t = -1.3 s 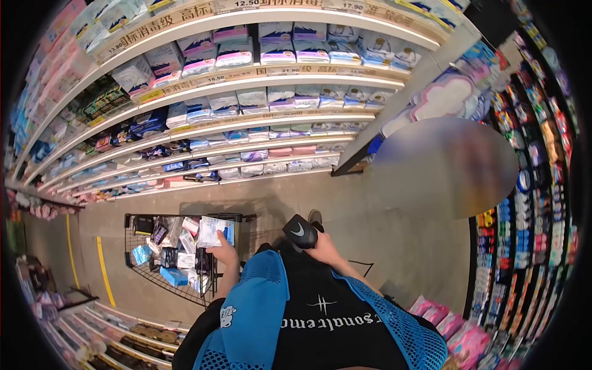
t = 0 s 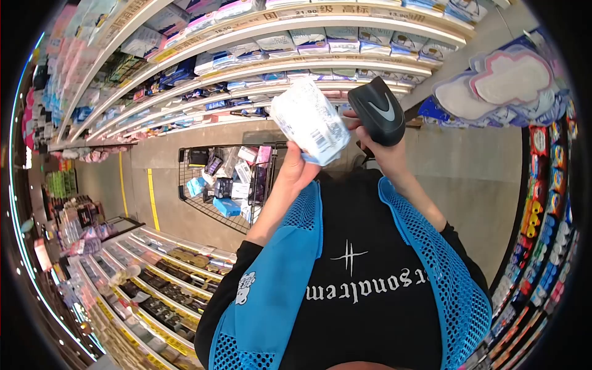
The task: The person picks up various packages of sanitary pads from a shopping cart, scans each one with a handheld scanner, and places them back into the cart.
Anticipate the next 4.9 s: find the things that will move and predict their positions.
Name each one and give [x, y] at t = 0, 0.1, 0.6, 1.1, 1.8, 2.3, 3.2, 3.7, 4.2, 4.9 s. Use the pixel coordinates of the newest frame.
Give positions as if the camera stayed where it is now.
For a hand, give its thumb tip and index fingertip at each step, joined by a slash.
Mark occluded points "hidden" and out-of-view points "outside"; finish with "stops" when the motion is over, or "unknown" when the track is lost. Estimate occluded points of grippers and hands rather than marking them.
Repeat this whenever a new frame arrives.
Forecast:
white and blue sanitary pad package: [310, 121] [322, 131] [331, 150] [265, 123] [262, 124] [283, 118] [327, 116] [341, 125] [342, 127] [336, 126]
black handheld barcode scanner: [377, 111] [372, 118] [385, 123] [354, 150] [340, 161] [346, 154] [385, 128] [394, 136] [391, 135] [385, 132]
left hand: [292, 142]/[321, 116] [310, 152]/[326, 125] [330, 178]/[338, 143] [280, 141]/[269, 109] [247, 121]/[248, 100] [273, 120]/[280, 95] [317, 128]/[316, 107] [330, 138]/[328, 115] [328, 137]/[330, 124] [321, 133]/[326, 123]
right hand: [355, 129]/[356, 112] [354, 135]/[361, 112] [354, 147]/[361, 122] [343, 172]/[350, 145] [343, 181]/[343, 162] [347, 175]/[348, 157] [368, 139]/[371, 135] [374, 144]/[377, 135] [373, 144]/[375, 137] [368, 143]/[370, 136]

